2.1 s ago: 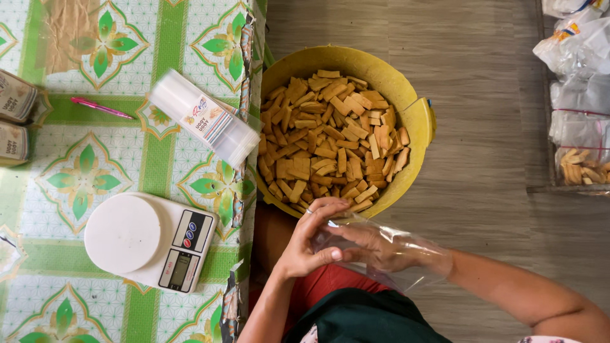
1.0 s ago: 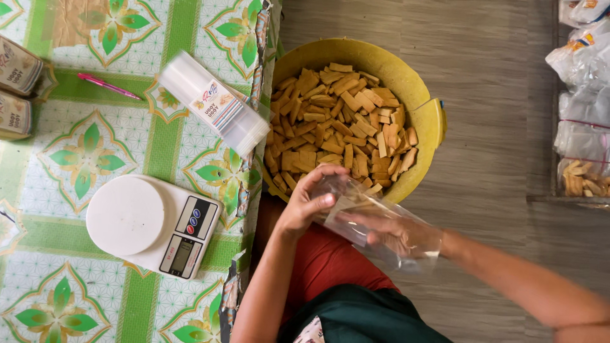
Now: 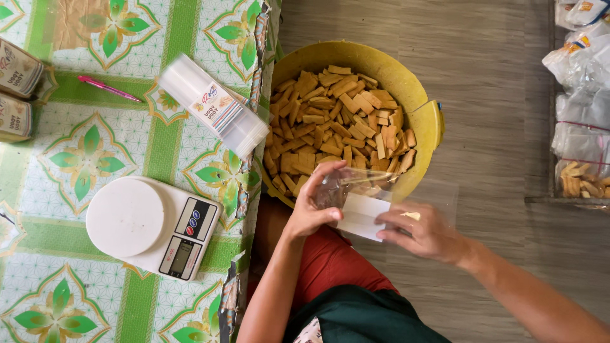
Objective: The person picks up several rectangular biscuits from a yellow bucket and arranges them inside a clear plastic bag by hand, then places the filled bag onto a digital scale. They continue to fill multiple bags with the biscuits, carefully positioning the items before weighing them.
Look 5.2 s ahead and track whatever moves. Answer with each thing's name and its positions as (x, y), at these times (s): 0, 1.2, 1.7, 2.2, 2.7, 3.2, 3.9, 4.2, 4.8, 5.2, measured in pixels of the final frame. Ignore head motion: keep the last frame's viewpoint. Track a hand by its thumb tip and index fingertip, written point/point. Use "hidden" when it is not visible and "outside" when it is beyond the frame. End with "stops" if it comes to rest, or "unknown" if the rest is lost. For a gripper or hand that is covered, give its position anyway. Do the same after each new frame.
clear plastic bag with white label: (381, 206) (322, 180) (343, 179) (365, 204) (337, 216) (333, 210) (332, 174) (344, 189) (347, 197) (351, 204)
small bunch of rectangular biscuits: hidden (387, 105) (374, 175) (337, 198) (311, 218) (308, 211) (308, 184) hidden hidden hidden
small bunch of rectangular biscuits: hidden hidden hidden hidden hidden hidden (392, 176) (346, 194) (333, 196) (324, 199)
left hand: (341, 217)/(343, 167) (265, 174)/(285, 153) (288, 173)/(297, 143) (318, 202)/(325, 158) (287, 220)/(289, 179) (280, 207)/(287, 175) (277, 184)/(278, 149) (303, 201)/(301, 153) (297, 209)/(306, 163) (291, 208)/(307, 162)
right hand: (380, 239)/(376, 225) (386, 102)/(386, 92) (379, 186)/(376, 170) (367, 214)/(348, 205) (373, 121)/(373, 114) (352, 89)/(342, 78) (405, 180)/(395, 170) (370, 224)/(351, 194) (358, 215)/(350, 201) (381, 239)/(359, 226)

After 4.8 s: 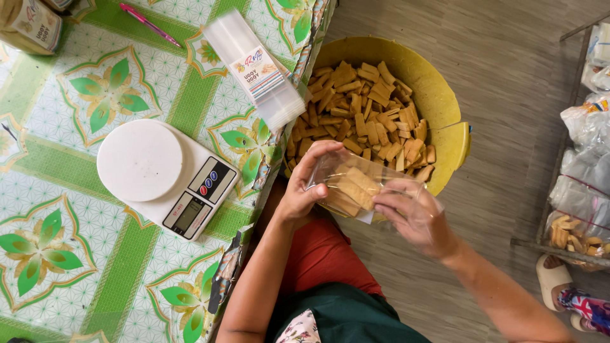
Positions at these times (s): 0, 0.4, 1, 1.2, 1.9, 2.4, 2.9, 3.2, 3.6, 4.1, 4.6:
clear plastic bag with white label: (372, 191) (376, 199) (381, 200) (379, 199) (368, 194) (342, 193) (347, 167) (369, 183) (382, 198) (388, 198) (347, 197)
small bunch of rectangular biscuits: (358, 187) (350, 188) (352, 187) (349, 184) (344, 184) (321, 186) (323, 163) (349, 173) hidden hidden hidden
single rectangular biscuit: hidden hidden hidden hidden hidden hidden (435, 150) (378, 203) (357, 212) hidden hidden
left hand: (326, 191)/(339, 149) (321, 188)/(339, 148) (328, 198)/(348, 155) (326, 195)/(347, 153) (319, 196)/(328, 154) (295, 186)/(299, 155) (292, 159)/(298, 130) (328, 166)/(337, 134) (329, 186)/(352, 150) (334, 201)/(354, 148) (293, 195)/(301, 157)
right hand: (374, 211)/(372, 196) (394, 239)/(377, 222) (372, 216)/(375, 189) (368, 204)/(379, 188) (389, 229)/(369, 208) (368, 111)/(374, 110) (447, 160)/(437, 148) (406, 215)/(393, 200) (372, 232)/(363, 216) (379, 227)/(371, 204) (440, 136)/(436, 128)

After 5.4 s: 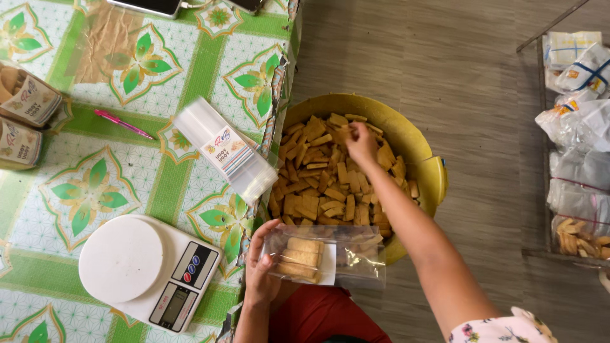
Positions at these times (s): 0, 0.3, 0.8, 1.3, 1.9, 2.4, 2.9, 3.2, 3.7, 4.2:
clear plastic bag with white label: (326, 255) (330, 259) (327, 264) (326, 263) (324, 263) (327, 265) (328, 268) (327, 269) (328, 273) (327, 278)
small bunch of rectangular biscuits: (347, 133) (360, 164) (360, 140) (359, 115) (375, 132) (349, 132) (328, 132) (329, 135) (331, 140) (333, 145)
left hand: (268, 257)/(274, 223) (274, 257)/(280, 224) (271, 261)/(278, 228) (270, 262)/(279, 230) (269, 261)/(278, 229) (269, 266)/(275, 233) (268, 268)/(276, 236) (269, 269)/(277, 236) (271, 270)/(280, 237) (272, 274)/(283, 239)
right hand: (348, 136)/(352, 126) (364, 162)/(355, 158) (354, 152)/(353, 147) (345, 126)/(348, 122) (365, 133)/(363, 126) (324, 158)/(320, 150) (333, 145)/(333, 137) (327, 151)/(336, 146) (320, 158)/(321, 148) (332, 155)/(334, 140)

